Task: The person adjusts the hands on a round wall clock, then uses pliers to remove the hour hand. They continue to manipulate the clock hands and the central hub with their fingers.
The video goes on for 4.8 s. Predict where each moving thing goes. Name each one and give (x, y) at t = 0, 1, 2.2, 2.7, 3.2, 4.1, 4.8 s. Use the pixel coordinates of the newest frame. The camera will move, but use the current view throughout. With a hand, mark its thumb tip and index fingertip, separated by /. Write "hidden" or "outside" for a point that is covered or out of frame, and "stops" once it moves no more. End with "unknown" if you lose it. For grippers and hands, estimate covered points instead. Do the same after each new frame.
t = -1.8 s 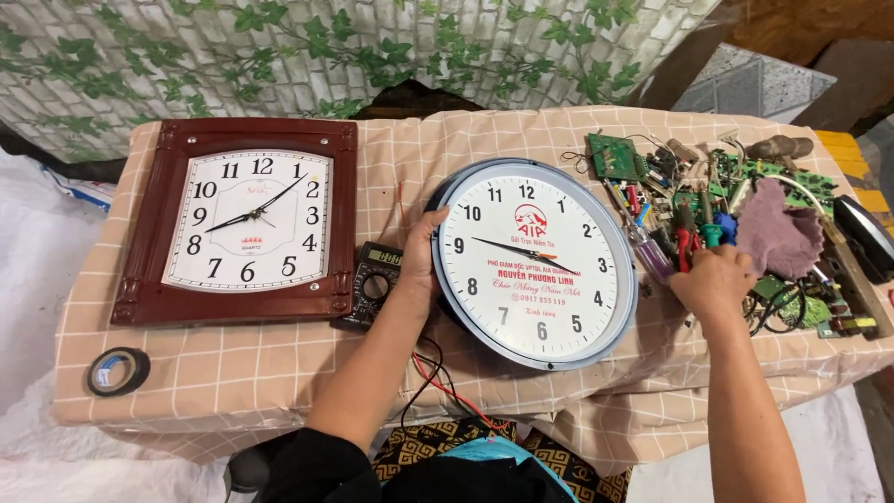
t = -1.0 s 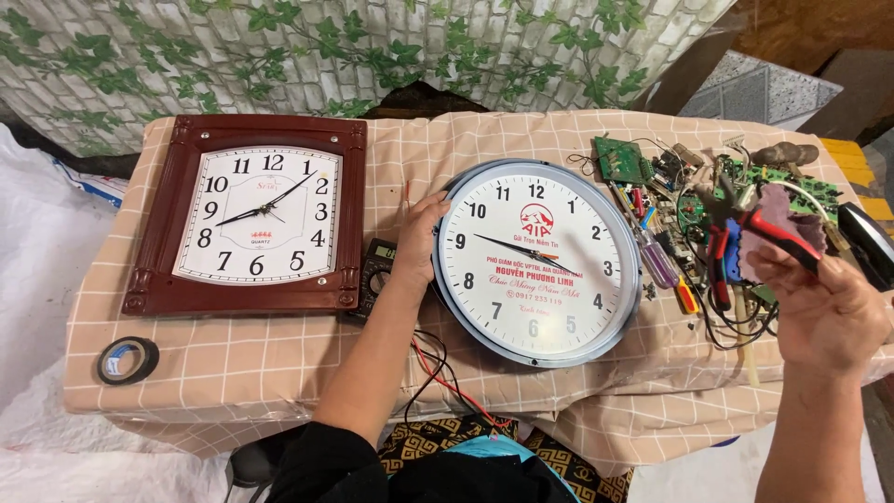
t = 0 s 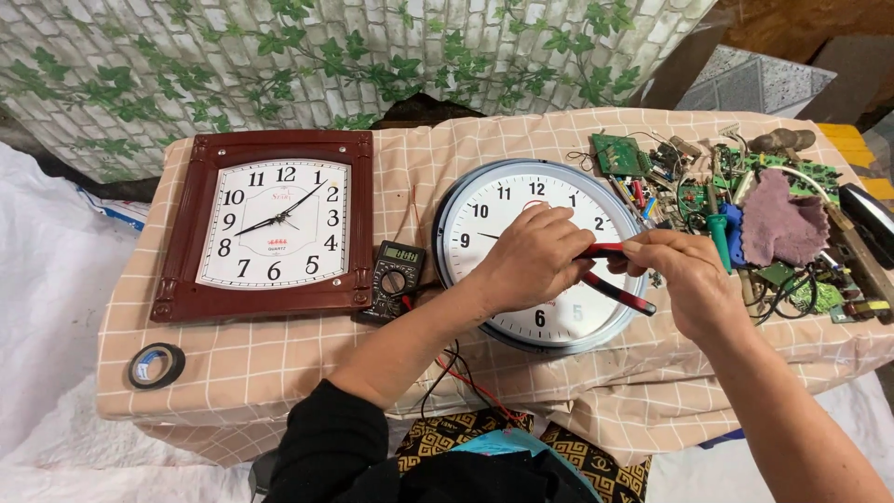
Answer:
red and black pliers: (603, 268) (563, 231) (551, 228) (552, 229) (556, 229) (554, 227) (549, 225)
long black minute hand: (490, 236) hidden hidden hidden hidden hidden (511, 279)
left hand: (585, 267)/(589, 246) (570, 209)/(569, 208) (556, 215)/(561, 202) (554, 218)/(559, 192) (564, 253)/(555, 203) (565, 252)/(560, 202) (563, 242)/(556, 219)
right hand: (632, 252)/(624, 264) (596, 244)/(600, 238) (573, 233)/(575, 233) (567, 236)/(575, 234) (568, 234)/(576, 233) (548, 215)/(556, 169) (554, 219)/(547, 187)

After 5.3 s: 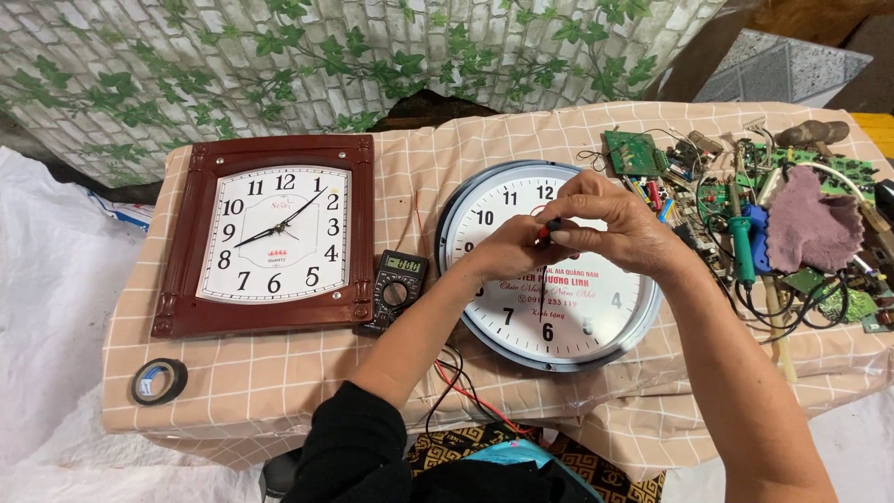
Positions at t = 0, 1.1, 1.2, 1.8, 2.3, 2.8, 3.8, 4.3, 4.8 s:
long black minute hand: (542, 286) (531, 290) (532, 291) (523, 284) (522, 288) (521, 289) (561, 304) (548, 298) (535, 292)
left hand: (575, 248)/(562, 264) (554, 237)/(556, 236) (551, 233)/(554, 230) (557, 227)/(562, 228) (548, 246)/(560, 220) (547, 246)/(561, 235) (564, 240)/(563, 231) (556, 238)/(569, 232) (546, 232)/(554, 225)
right hand: (554, 235)/(539, 215) (557, 225)/(551, 206) (555, 222)/(552, 205) (549, 212)/(556, 202) (534, 222)/(538, 197) (527, 235)/(519, 212) (565, 245)/(550, 231) (573, 226)/(564, 206) (559, 227)/(557, 221)

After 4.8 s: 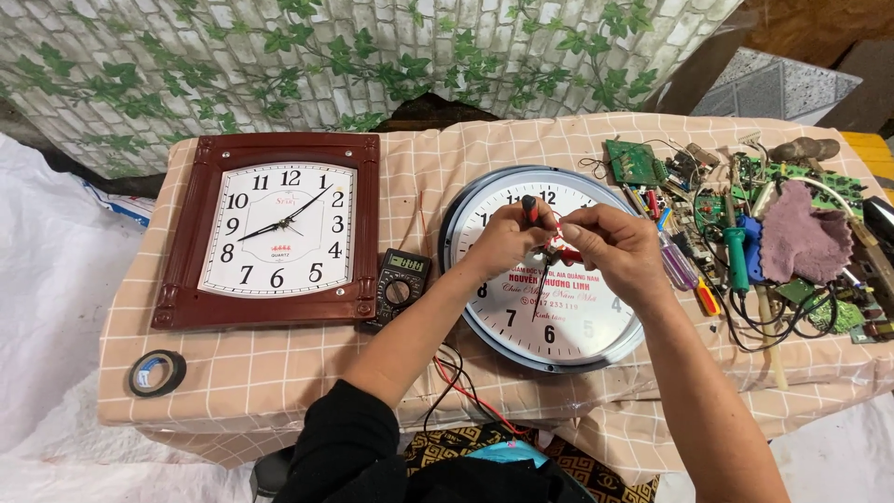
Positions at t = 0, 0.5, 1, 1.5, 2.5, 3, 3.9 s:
red and black pliers: (548, 240) (560, 240) (552, 229) (555, 230) (562, 239) (568, 245) (565, 246)
long black minute hand: (539, 293) (539, 295) (538, 297) (536, 302) (565, 301) (542, 297) (540, 298)
left hand: (551, 235)/(559, 228) (569, 241)/(569, 241) (565, 240)/(566, 235) (559, 241)/(566, 236) (566, 245)/(574, 226) (561, 251)/(580, 237) (573, 243)/(578, 224)
right hand: (565, 230)/(562, 225) (566, 211)/(568, 202) (531, 241)/(547, 201) (538, 245)/(537, 217) (570, 245)/(560, 218) (557, 234)/(561, 204) (555, 215)/(557, 204)

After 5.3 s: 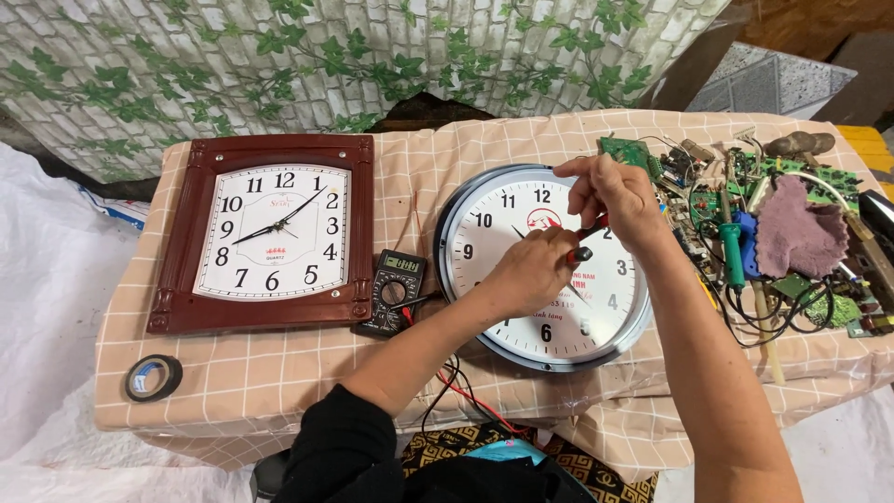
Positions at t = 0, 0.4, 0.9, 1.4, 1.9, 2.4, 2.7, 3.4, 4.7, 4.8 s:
red and black pliers: (584, 240) (574, 242) (570, 234) (557, 240) (546, 239) (547, 241) (539, 236) (544, 229) (556, 243) (557, 243)
long black minute hand: hidden hidden (570, 271) (550, 286) (536, 288) (534, 288) (529, 291) (522, 295) (535, 304) (536, 304)
left hand: (569, 261)/(575, 252) (587, 265)/(573, 258) (561, 245)/(567, 241) (556, 237)/(561, 234) (545, 230)/(551, 221) (547, 230)/(550, 220) (544, 229)/(551, 222) (555, 239)/(555, 226) (561, 250)/(568, 242) (567, 250)/(574, 239)
right hand: (601, 156)/(559, 173) (585, 122)/(533, 154) (655, 149)/(602, 161) (651, 178)/(605, 186) (615, 192)/(584, 201) (609, 198)/(580, 210) (576, 223)/(559, 229) (542, 231)/(547, 195) (569, 227)/(553, 212) (573, 229)/(555, 212)

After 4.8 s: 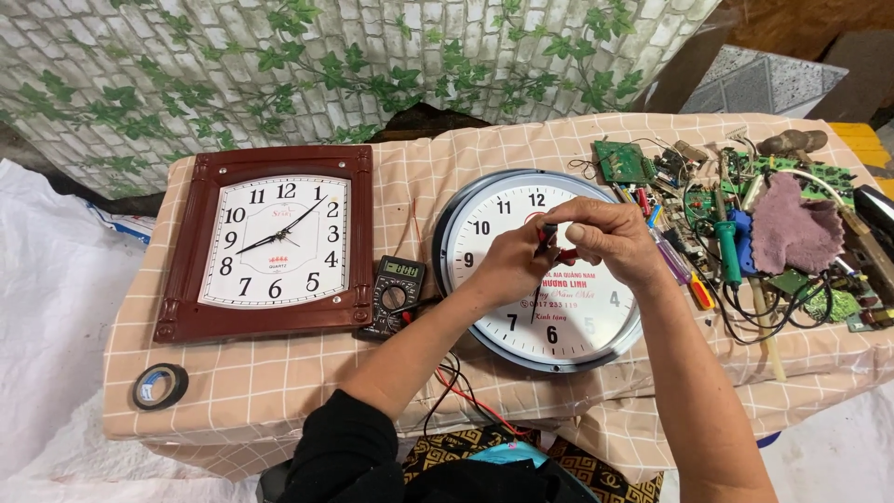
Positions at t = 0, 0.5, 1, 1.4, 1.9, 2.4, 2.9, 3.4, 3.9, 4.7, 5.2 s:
red and black pliers: (552, 245) (552, 245) (554, 244) (558, 246) (559, 243) (546, 233) (573, 262) (620, 324) (599, 308) stops
long black minute hand: (534, 305) (535, 304) (535, 305) (548, 307) (522, 309) (520, 263) (515, 264) (510, 265) hidden hidden hidden
left hand: (562, 251)/(568, 241) (559, 256)/(571, 238) (552, 257)/(566, 241) (562, 247)/(567, 244) (553, 248)/(562, 239) (538, 221)/(538, 214) (569, 249)/(569, 248) (593, 313)/(623, 304) (539, 261)/(543, 257) (552, 259)/(545, 259) (543, 254)/(541, 253)
right hand: (566, 229)/(549, 214) (568, 231)/(550, 217) (569, 222)/(553, 217) (575, 221)/(557, 220) (582, 221)/(565, 212) (629, 234)/(602, 203) (581, 287)/(586, 250) (617, 315)/(619, 300) (586, 348)/(606, 296) (638, 408)/(637, 313) (651, 340)/(656, 299)

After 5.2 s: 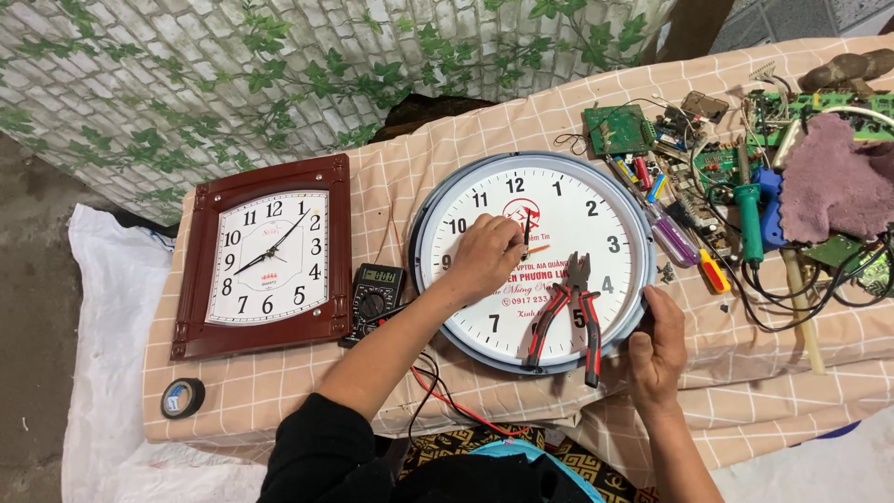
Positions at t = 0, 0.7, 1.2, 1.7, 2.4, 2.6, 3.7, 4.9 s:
right hand: (639, 337)/(650, 289) (627, 336)/(651, 297) (625, 332)/(649, 295) stops

